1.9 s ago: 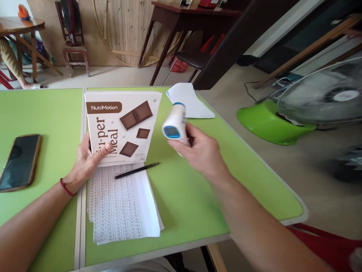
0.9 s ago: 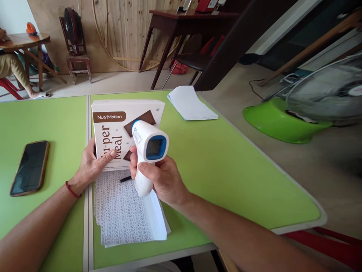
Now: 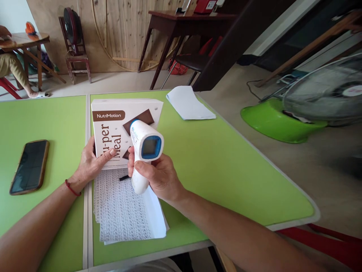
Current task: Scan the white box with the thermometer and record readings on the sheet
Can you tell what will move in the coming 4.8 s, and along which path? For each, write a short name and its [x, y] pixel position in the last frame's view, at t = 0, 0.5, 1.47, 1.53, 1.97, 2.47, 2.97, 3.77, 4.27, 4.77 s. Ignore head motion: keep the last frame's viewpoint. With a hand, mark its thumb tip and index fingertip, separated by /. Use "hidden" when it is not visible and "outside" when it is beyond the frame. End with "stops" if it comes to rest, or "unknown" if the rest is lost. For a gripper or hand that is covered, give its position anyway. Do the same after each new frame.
white NutriMotion box: [124, 134] [124, 134] [109, 118] [110, 120] [108, 122] [112, 119] stops
white and blue infrared thermometer: [144, 154] [144, 154] [161, 139] [161, 138] [160, 142] [163, 140] stops
black pen: [125, 178] [125, 178] [125, 178] [125, 178] [125, 178] [145, 162] [180, 146] [167, 150] stops
left hand: [116, 151]/[110, 138] [116, 150]/[109, 138] [103, 139]/[91, 122] [102, 138]/[90, 123] [103, 138]/[97, 126] [101, 139]/[84, 122] [146, 197]/[145, 171] [143, 196]/[144, 171] stops
right hand: [131, 164]/[132, 161] [131, 165]/[132, 158] [159, 149]/[160, 131] [159, 148]/[160, 133] [162, 148]/[159, 138] [157, 162]/[157, 164] [154, 153]/[155, 151] [148, 155]/[151, 159] stops

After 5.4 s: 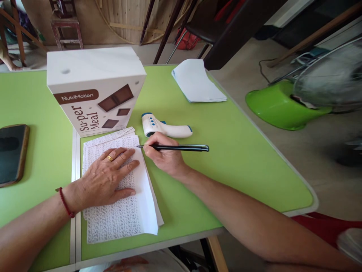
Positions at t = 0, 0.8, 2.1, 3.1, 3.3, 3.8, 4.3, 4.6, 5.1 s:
white NutriMotion box: [100, 101] [100, 101] [100, 101] [100, 101] [100, 101] [100, 101] [97, 102] [97, 102] [118, 117]
black pen: [173, 147] [175, 147] [174, 146] [175, 146] [181, 144] [147, 171] [138, 177] stops
right hand: [146, 146]/[150, 151] [147, 145]/[151, 151] [148, 145]/[152, 150] [148, 146]/[153, 151] [150, 143]/[155, 147] [163, 157]/[158, 164] [140, 180]/[135, 170] [137, 189]/[133, 171] [137, 190]/[132, 170]

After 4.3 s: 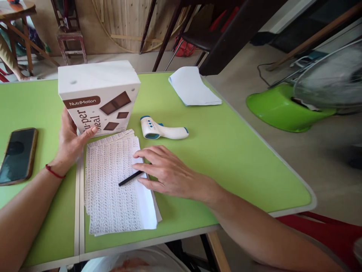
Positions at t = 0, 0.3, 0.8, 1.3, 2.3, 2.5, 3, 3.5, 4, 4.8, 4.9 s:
white NutriMotion box: [100, 107] [100, 106] [119, 119] [114, 119] stops
white and blue infrared thermometer: [161, 131] [161, 131] [161, 131] [156, 132] [135, 142] [133, 142] [132, 142] [130, 145] [131, 146] [154, 133] [168, 128]
left hand: [97, 128]/[96, 108] [93, 125]/[79, 104] [105, 136]/[99, 125] [100, 134]/[102, 123] [102, 135]/[103, 130] [102, 136]/[103, 130] [101, 136]/[102, 130] [101, 136]/[103, 130] [102, 137]/[103, 130] [102, 137]/[102, 124] [102, 136]/[101, 123]
right hand: [139, 177]/[135, 169] [137, 187]/[133, 169] [137, 188]/[132, 169] [160, 138]/[157, 122] [120, 154]/[121, 143] [120, 156]/[119, 147] [119, 155]/[121, 152] [115, 158]/[120, 153] [116, 158]/[120, 151] [138, 161]/[137, 145] [156, 162]/[151, 137]

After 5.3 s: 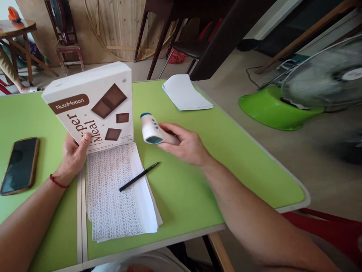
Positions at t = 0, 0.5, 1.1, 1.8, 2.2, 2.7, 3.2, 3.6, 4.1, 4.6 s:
white NutriMotion box: [96, 112] [102, 117] [103, 114] stops
white and blue infrared thermometer: [158, 133] [146, 140] [148, 136] stops
black pen: [140, 176] [140, 176] [140, 176] [182, 151] [169, 153] stops
left hand: [90, 134]/[91, 126] [93, 134]/[92, 129] [85, 137]/[68, 125] [138, 186]/[135, 164] [135, 187]/[135, 165] stops
right hand: [158, 144]/[156, 127] [150, 146]/[146, 136] [151, 163]/[147, 164] [148, 151]/[150, 150] [142, 151]/[144, 154] stops

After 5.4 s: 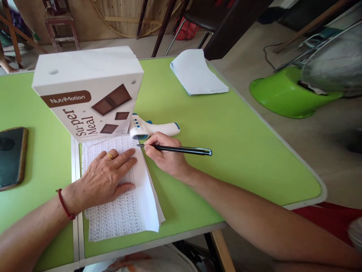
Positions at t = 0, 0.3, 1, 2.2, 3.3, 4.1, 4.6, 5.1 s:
white NutriMotion box: [94, 103] [94, 103] [94, 103] [92, 103] [115, 126] stops
white and blue infrared thermometer: [151, 128] [151, 128] [151, 128] [151, 128] [158, 155] [139, 155] stops
black pen: [175, 149] [176, 148] [175, 148] [125, 193] stops
left hand: [134, 184]/[135, 161] [134, 184]/[135, 161] [134, 185]/[135, 161] [94, 132]/[80, 111] [105, 146]/[98, 131] [105, 147]/[101, 135] [106, 147]/[100, 132] [106, 147]/[100, 131]
right hand: [147, 146]/[148, 150] [147, 146]/[149, 149] [147, 147]/[150, 150] [154, 136]/[148, 121] [147, 177]/[146, 175] [122, 171]/[126, 167] [120, 172]/[124, 161] [120, 172]/[124, 160]

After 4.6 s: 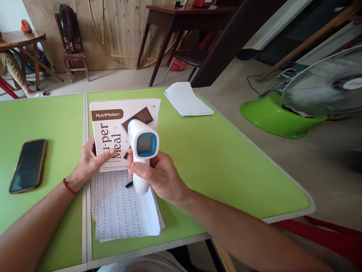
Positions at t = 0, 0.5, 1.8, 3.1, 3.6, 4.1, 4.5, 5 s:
white NutriMotion box: [123, 134] [123, 135] [118, 125] [108, 120] stops
white and blue infrared thermometer: [142, 153] [142, 154] [160, 137] [152, 139] stops
black pen: [130, 184] [130, 184] [130, 184] [130, 184] [214, 144] [173, 151] [171, 153] [169, 154]
left hand: [116, 151]/[112, 140] [117, 151]/[111, 139] [110, 145]/[101, 130] [98, 135]/[82, 120] [142, 195]/[135, 173] [142, 195]/[139, 167] stops
right hand: [129, 166]/[131, 161] [129, 166]/[131, 159] [147, 163]/[150, 149] [155, 159]/[150, 159] [169, 148]/[172, 148] [149, 153]/[154, 155] [148, 154]/[154, 158] [148, 154]/[154, 159]

